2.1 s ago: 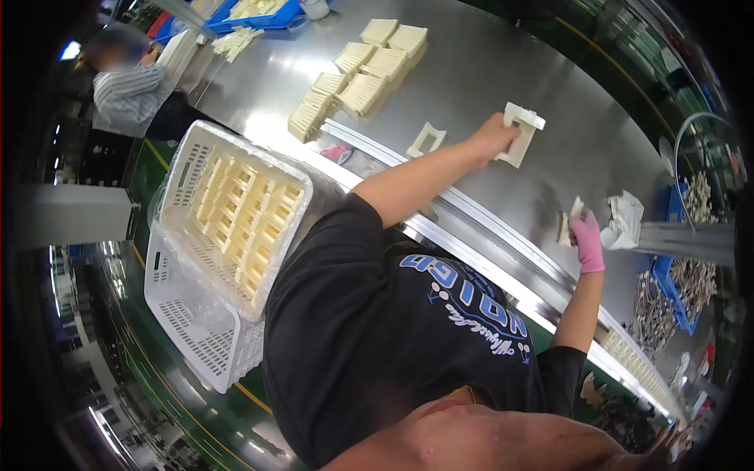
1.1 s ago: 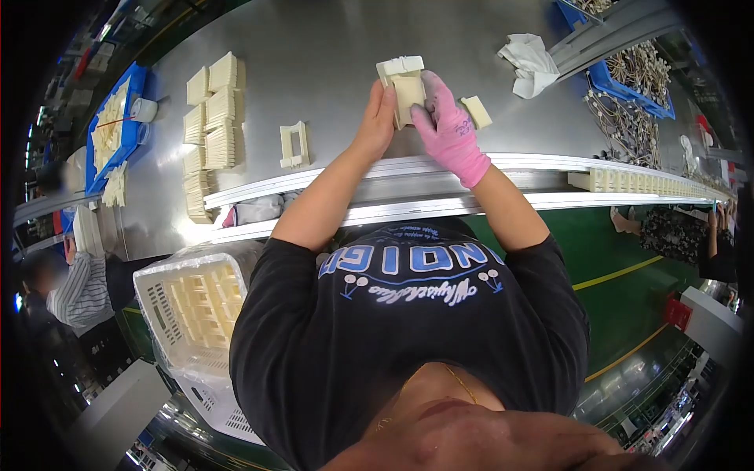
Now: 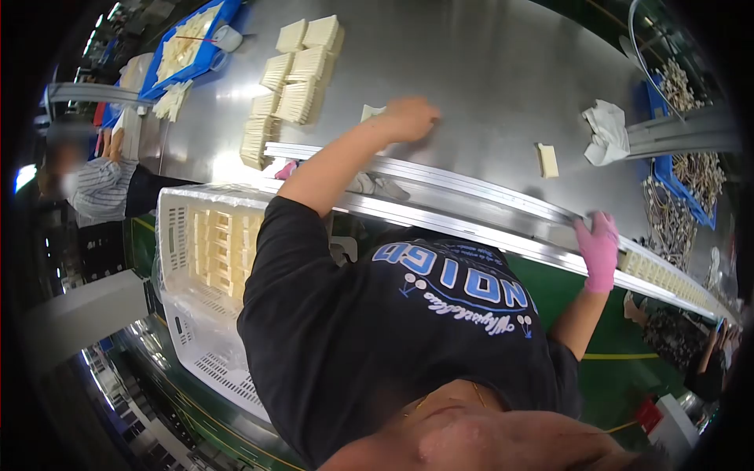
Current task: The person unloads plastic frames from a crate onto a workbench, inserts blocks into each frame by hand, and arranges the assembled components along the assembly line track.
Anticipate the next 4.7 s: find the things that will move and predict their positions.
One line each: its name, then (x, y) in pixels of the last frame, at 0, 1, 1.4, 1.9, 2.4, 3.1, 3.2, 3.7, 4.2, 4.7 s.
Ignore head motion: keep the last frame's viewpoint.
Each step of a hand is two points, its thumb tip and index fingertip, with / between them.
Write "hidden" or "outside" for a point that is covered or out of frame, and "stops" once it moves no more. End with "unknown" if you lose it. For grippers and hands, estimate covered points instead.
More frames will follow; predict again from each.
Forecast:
cream plastic frame: (372, 115) (464, 108) (494, 126) (502, 132) (527, 211) hidden hidden hidden hidden hidden
cream insert block: (548, 160) (539, 139) (502, 141) (505, 137) hidden hidden hidden hidden hidden hidden
left hand: (429, 127)/(435, 121) (461, 95)/(456, 95) (488, 119)/(494, 122) (496, 124)/(502, 122) (512, 189)/(514, 184) (508, 182)/(506, 179) (505, 177)/(504, 171) (298, 225)/(294, 218) (235, 326)/(241, 317) (228, 320)/(240, 308)
right hand: (578, 219)/(588, 211) (535, 146)/(542, 141) (503, 144)/(515, 127) (501, 154)/(508, 124) (542, 201)/(550, 164) (561, 197)/(573, 176) (524, 179)/(531, 154) (384, 206)/(366, 184) (247, 257)/(234, 243) (236, 243)/(231, 231)

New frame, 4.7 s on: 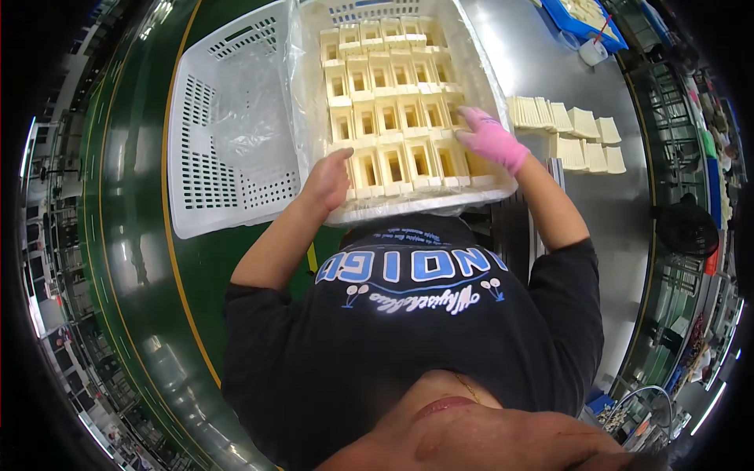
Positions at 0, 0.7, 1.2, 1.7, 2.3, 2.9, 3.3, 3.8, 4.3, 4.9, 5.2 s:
row of cream plastic frames: (412, 166) (405, 165) (403, 167) (404, 166) (406, 164) (406, 160) (412, 124) (482, 99) (626, 273) (587, 295) (594, 298)
left hand: (354, 146)/(367, 152) (369, 154)/(377, 156) (369, 152)/(379, 156) (376, 151)/(377, 154) (386, 153)/(376, 158) (386, 151)/(378, 152) (380, 117)/(350, 108) (440, 82)/(410, 40) (612, 221)/(615, 183) (586, 262)/(574, 251) (598, 253)/(588, 248)
right hand: (459, 133)/(459, 115) (467, 159)/(451, 152) (461, 161)/(444, 156) (448, 162)/(441, 158) (441, 156)/(433, 158) (440, 158)/(437, 159) (450, 132)/(462, 123) (508, 125)/(535, 124) (611, 280)/(610, 283) (567, 308)/(567, 299) (577, 318)/(573, 313)

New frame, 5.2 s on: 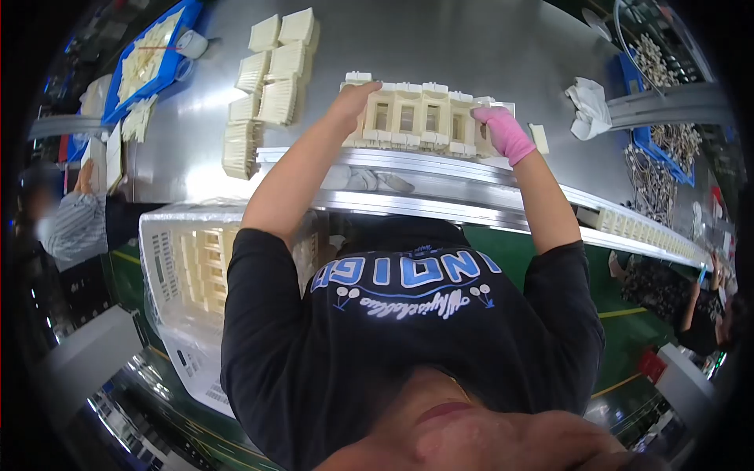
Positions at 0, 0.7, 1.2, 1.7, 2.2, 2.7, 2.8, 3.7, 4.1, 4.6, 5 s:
cream insert block: (540, 139) (540, 139) (533, 134) (527, 129) (455, 124) (455, 115) (455, 115) hidden hidden hidden hidden
cream plastic frame: hidden hidden hidden (446, 106) (448, 109) (447, 103) (448, 103) (484, 190) (592, 216) stops
left hand: (379, 83)/(379, 91) (439, 109)/(428, 109) (461, 117)/(463, 118) (441, 107)/(439, 102) (433, 107)/(441, 108) (429, 101)/(440, 94) (431, 100)/(440, 93) (450, 165)/(458, 157) (257, 111)/(262, 82) (268, 118)/(279, 82) (292, 130)/(272, 94)
right hand: (476, 114)/(471, 116) (455, 156)/(449, 145) (533, 119)/(539, 100) (530, 130)/(533, 124) (460, 125)/(463, 105) (457, 124)/(466, 96) (456, 124)/(467, 96) (501, 184)/(489, 139) (561, 180)/(569, 170) (528, 164)/(527, 156) (528, 163)/(526, 156)

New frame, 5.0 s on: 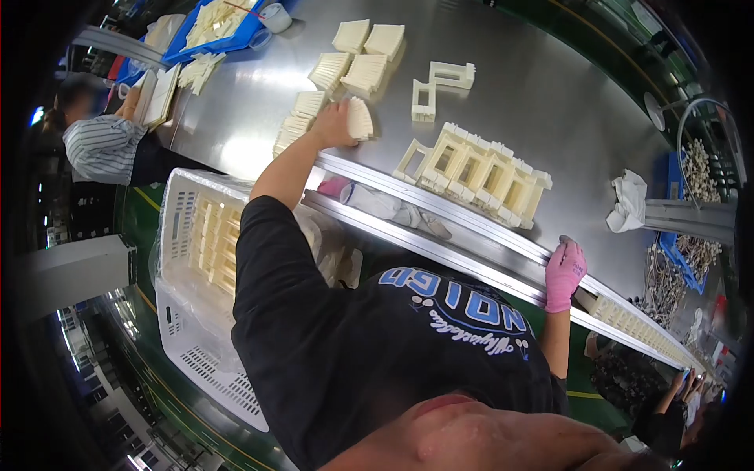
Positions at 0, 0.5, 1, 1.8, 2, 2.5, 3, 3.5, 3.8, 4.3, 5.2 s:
stack of cream insert blocks: (357, 120) (463, 120) (582, 217) (587, 238) stops
cream plastic frame: hidden hidden (537, 194) (565, 199) (564, 195) (537, 193) (553, 204) (556, 213) (552, 253) (580, 297) hidden
cream insert block: hidden hidden hidden hidden (584, 219) (585, 218) (552, 212) (551, 217) hidden hidden hidden
cream plastic frame: hidden hidden hidden hidden hidden hidden hidden hidden hidden (513, 194) (533, 185)
left hand: (354, 142)/(345, 100) (463, 145)/(443, 102) (585, 246)/(577, 227) (573, 185)/(579, 174) (568, 183)/(569, 184) (537, 185)/(533, 180) (546, 198)/(546, 187) (551, 207)/(551, 203) (556, 255)/(554, 251) (515, 200)/(526, 207) (532, 186)/(527, 181)
right hand: (563, 246)/(563, 239) (539, 213)/(536, 200) (581, 213)/(595, 201) (580, 216)/(594, 208) (584, 228)/(597, 216) (581, 224)/(588, 221) (551, 219)/(570, 205) (560, 233)/(567, 208) (578, 255)/(589, 222) (589, 257)/(597, 250) (552, 222)/(551, 227)

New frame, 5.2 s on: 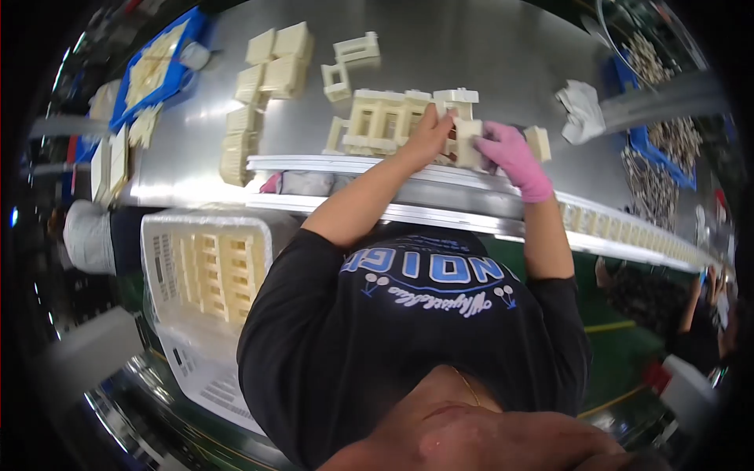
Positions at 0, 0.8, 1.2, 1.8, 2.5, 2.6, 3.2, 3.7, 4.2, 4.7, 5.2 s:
cream plastic frame: (455, 115) (463, 124) (477, 189) (535, 211) (535, 211) hidden hidden hidden hidden hidden hidden
cream plastic frame: hidden hidden (484, 137) (474, 153) (460, 116) (467, 115) (472, 117) (477, 169) (521, 206) (521, 206) hidden
cream insert block: hidden hidden hidden (546, 138) (497, 133) (485, 138) (476, 128) hidden hidden hidden hidden
cream plastic frame: hidden hidden hidden hidden hidden hidden hidden (465, 122) (445, 131) (464, 94) (469, 112)
cream insert block: hidden hidden hidden hidden hidden hidden hidden hidden (517, 143) (508, 131) (480, 129)
left hand: (450, 115)/(447, 114) (464, 123)/(465, 118) (489, 184)/(485, 185) (475, 145)/(483, 147) (456, 107)/(456, 108) (464, 109)/(463, 111) (468, 110)/(475, 109) (483, 157)/(487, 154) (443, 110)/(449, 100) (459, 80)/(465, 70) (470, 108)/(468, 112)
right hand: (476, 138)/(480, 146) (473, 144)/(474, 115) (507, 185)/(491, 147) (531, 155)/(534, 145) (499, 134)/(504, 135) (492, 134)/(495, 138) (480, 137)/(489, 110) (503, 172)/(497, 131) (516, 158)/(521, 146) (505, 140)/(513, 128) (487, 128)/(492, 122)

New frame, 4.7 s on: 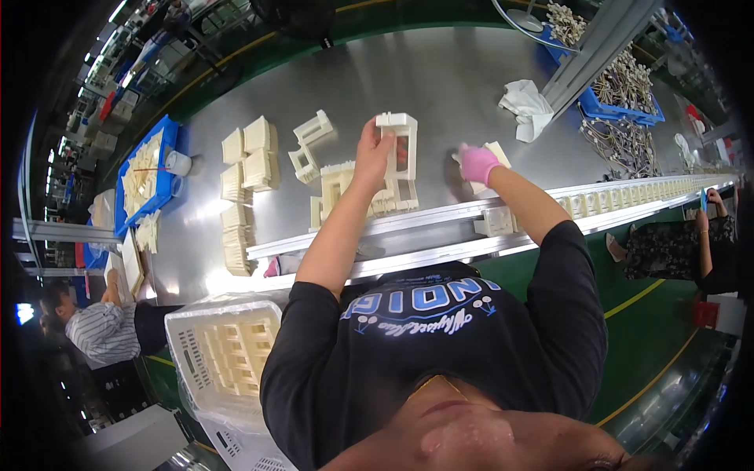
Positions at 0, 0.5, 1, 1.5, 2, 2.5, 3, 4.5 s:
cream plastic frame: (399, 146) (413, 158) (417, 150) (428, 169) (458, 227) (471, 227) stops
cream insert block: (462, 158) (427, 170) (423, 160) hidden hidden hidden hidden hidden
cream plastic frame: hidden hidden hidden hidden hidden (403, 172) (403, 158) (425, 213)
cream insert block: hidden hidden hidden hidden hidden (469, 171) (440, 164) hidden
left hand: (393, 134)/(396, 123) (412, 155)/(413, 158) (409, 151)/(414, 145) (429, 166)/(434, 162) (389, 171)/(403, 161) (396, 163)/(399, 157) (399, 155)/(398, 158) (425, 204)/(433, 202)
right hand: (462, 167)/(466, 153) (431, 167)/(435, 159) (426, 170)/(434, 144) (447, 169)/(442, 142) (455, 213)/(466, 193) (470, 180)/(471, 169) (446, 168)/(450, 166) (437, 204)/(419, 178)

